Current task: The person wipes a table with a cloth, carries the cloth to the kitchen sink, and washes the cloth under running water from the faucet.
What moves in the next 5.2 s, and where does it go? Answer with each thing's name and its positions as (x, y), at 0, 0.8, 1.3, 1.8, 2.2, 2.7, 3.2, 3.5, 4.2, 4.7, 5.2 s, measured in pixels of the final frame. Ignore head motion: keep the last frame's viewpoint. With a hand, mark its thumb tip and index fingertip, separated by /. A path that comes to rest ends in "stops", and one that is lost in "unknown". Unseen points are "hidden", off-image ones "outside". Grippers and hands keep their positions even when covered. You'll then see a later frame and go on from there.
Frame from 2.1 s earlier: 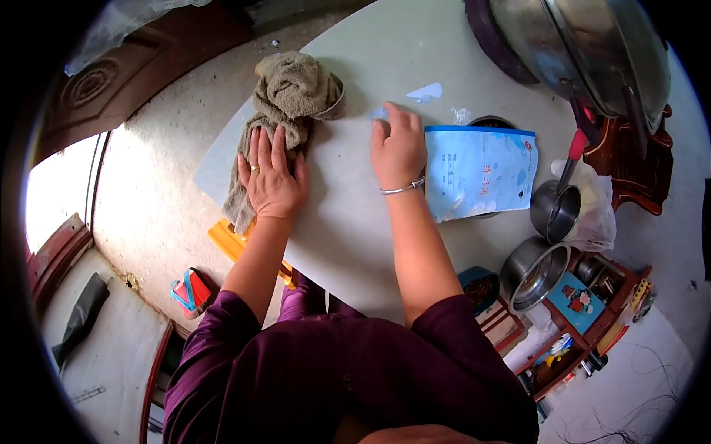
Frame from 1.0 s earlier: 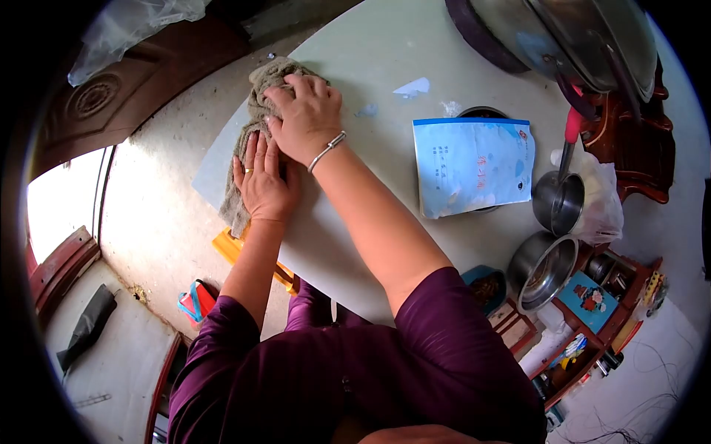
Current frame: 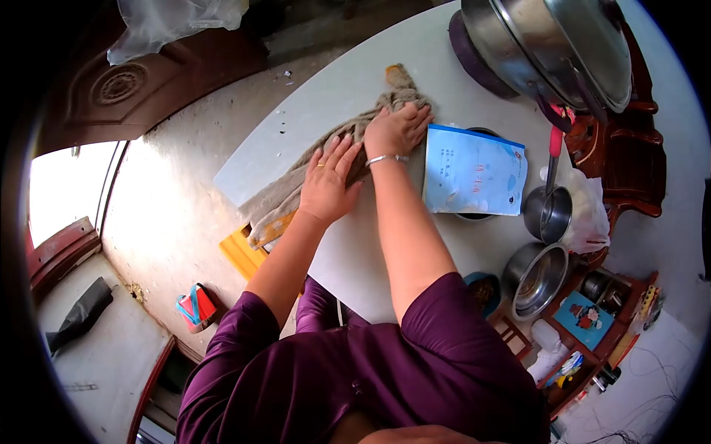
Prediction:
beige cleaning cloth with orange patches: (351, 133) (335, 118) (246, 193) (271, 225) (340, 243) (257, 198) (271, 240) (282, 230) (283, 230) (289, 228) (306, 202)
left hand: (358, 182)/(357, 143) (351, 174)/(346, 138) (279, 232)/(276, 213) (301, 285)/(301, 274) (327, 281)/(324, 255) (321, 272)/(312, 241) (314, 273)/(312, 257) (322, 272)/(313, 248) (322, 271)/(314, 250) (318, 269)/(313, 249) (288, 253)/(292, 232)
right hand: (385, 110)/(409, 105) (345, 68)/(361, 53) (229, 169)/(223, 153) (279, 245)/(271, 236) (359, 226)/(373, 201) (260, 205)/(240, 183) (260, 236)/(260, 231) (323, 165)/(329, 172) (312, 166)/(310, 169) (252, 240)/(248, 228) (323, 190)/(317, 171)

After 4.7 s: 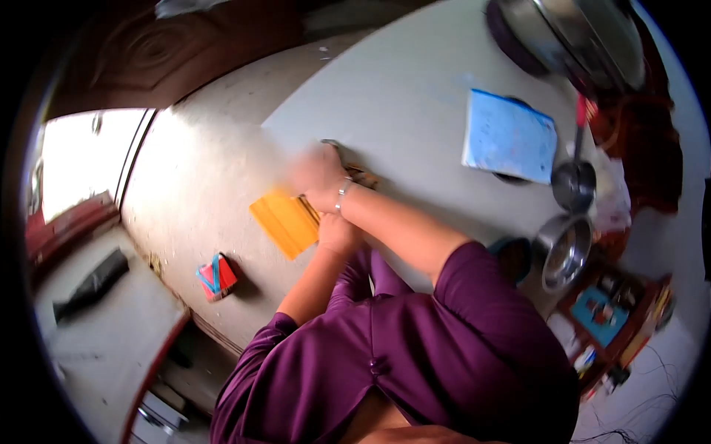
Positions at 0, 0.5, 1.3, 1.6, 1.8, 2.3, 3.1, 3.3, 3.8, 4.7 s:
beige cleaning cloth with orange patches: (339, 172) (359, 146) (460, 208) (447, 212) (436, 183) (412, 178) (344, 188) (368, 229) (428, 259) (458, 237)
left hand: (364, 216)/(359, 197) (334, 199)/(340, 177) (417, 237)/(428, 224) (407, 246)/(420, 230) (398, 240)/(411, 229) (381, 237)/(393, 222) (355, 241)/(356, 234) (376, 275)/(386, 266) (391, 281)/(396, 278) (419, 274)/(432, 249)
right hand: (300, 180)/(297, 169) (377, 133)/(374, 115) (489, 195)/(506, 187) (470, 185)/(490, 175) (441, 171)/(460, 156) (421, 155)/(437, 137) (330, 211)/(317, 201) (358, 247)/(349, 236) (446, 242)/(452, 230) (493, 202)/(513, 191)

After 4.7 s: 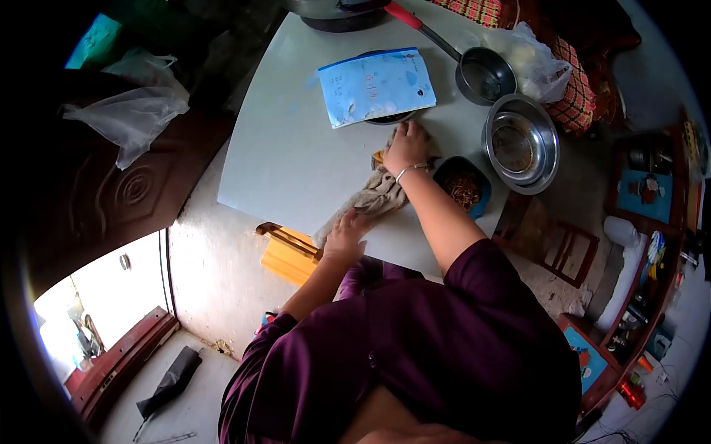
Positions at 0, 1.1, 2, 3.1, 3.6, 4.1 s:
beige cleaning cloth with orange patches: (375, 195) (365, 253) (328, 414) outside outside outside
left hand: (362, 243)/(361, 217) (349, 306)/(350, 299) (349, 435)/(348, 434) outside outside outside
right hand: (388, 147)/(403, 127) (360, 280)/(351, 283) (312, 387)/(308, 386) outside outside (270, 392)/(271, 388)

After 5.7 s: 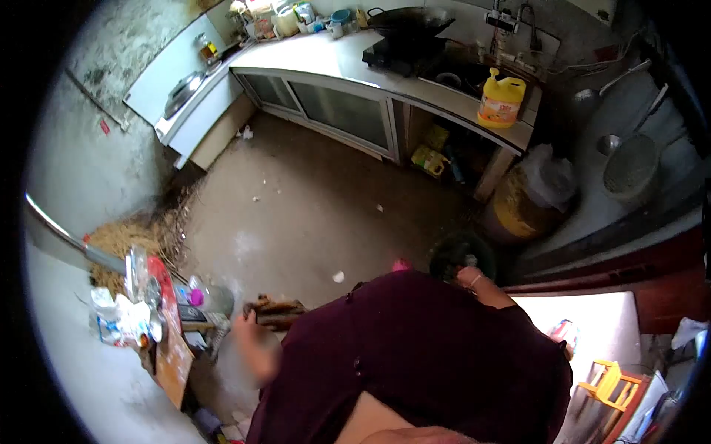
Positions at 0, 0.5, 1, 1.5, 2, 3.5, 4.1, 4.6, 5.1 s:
beige cleaning cloth with orange patches: (273, 313) (255, 247) (295, 137) (387, 53) (450, 31) (485, 26) (482, 22) (478, 26) (489, 23)
left hand: (252, 311)/(251, 313) (248, 247)/(242, 252) (295, 130)/(289, 132) (389, 40)/(383, 39) (457, 8)/(446, 4) (474, 21)/(473, 18) (476, 18)/(479, 13) (472, 21)/(479, 15) (485, 17)/(489, 11)
right hand: (459, 283)/(459, 282) (431, 202)/(434, 202) (414, 168)/(418, 172) (424, 118)/(430, 121) (449, 53)/(455, 52) (501, 20)/(504, 28) (499, 8)/(496, 12) (489, 5)/(488, 11) (494, 11)/(496, 17)

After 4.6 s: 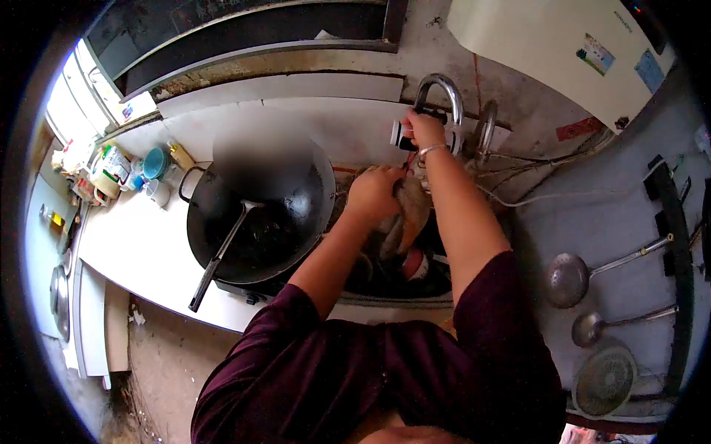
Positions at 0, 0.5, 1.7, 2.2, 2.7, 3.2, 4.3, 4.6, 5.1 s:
beige cleaning cloth with orange patches: (408, 213) (434, 204) (434, 194) (464, 168) (464, 203) (447, 200) (433, 182) (443, 186) (449, 201)
left hand: (391, 198)/(402, 173) (422, 184)/(428, 162) (441, 158)/(450, 139) (457, 170)/(462, 149) (471, 215)/(464, 192) (453, 208)/(451, 191) (425, 194)/(419, 171) (443, 186)/(426, 150) (436, 194)/(448, 178)
right hand: (405, 110)/(403, 123) (447, 172)/(440, 168) (458, 171)/(453, 179) (459, 166)/(429, 170) (467, 171)/(448, 160) (468, 164)/(438, 164) (456, 163)/(439, 161) (468, 169)/(449, 162) (438, 205)/(444, 192)

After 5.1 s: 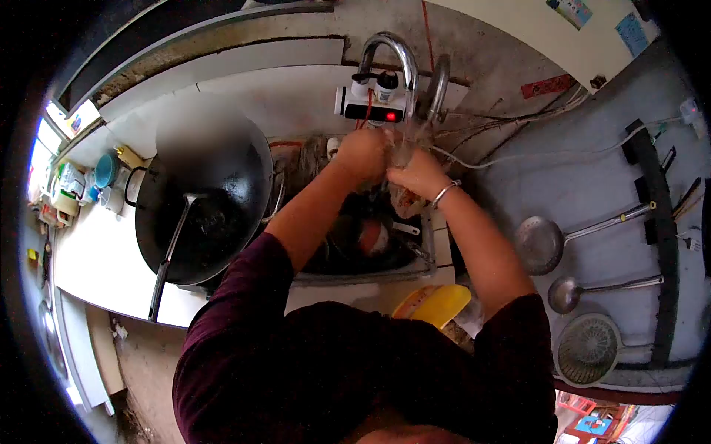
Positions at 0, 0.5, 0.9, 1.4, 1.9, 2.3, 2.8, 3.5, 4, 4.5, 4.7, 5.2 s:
beige cleaning cloth with orange patches: (400, 166) (393, 158) (407, 162) (426, 156) (412, 147) (396, 153) (363, 163) (355, 233) (347, 237) (340, 236) (341, 230) (345, 212)
left hand: (384, 160)/(396, 141) (381, 172)/(383, 142) (384, 157)/(390, 124) (402, 156)/(383, 129) (394, 157)/(377, 138) (376, 160)/(364, 134) (344, 165)/(330, 139) (338, 226)/(341, 198) (334, 233)/(334, 202) (327, 229)/(330, 201) (333, 224)/(330, 191) (333, 214)/(329, 185)
right hand: (388, 172)/(395, 157) (392, 178)/(400, 143) (421, 138)/(409, 136) (405, 141)/(380, 139) (395, 138)/(392, 129) (385, 163)/(378, 136) (388, 154)/(389, 144) (345, 111)/(342, 83) (365, 97)/(370, 88) (388, 102)/(393, 93) (360, 118)/(375, 93) (362, 198)/(345, 204)

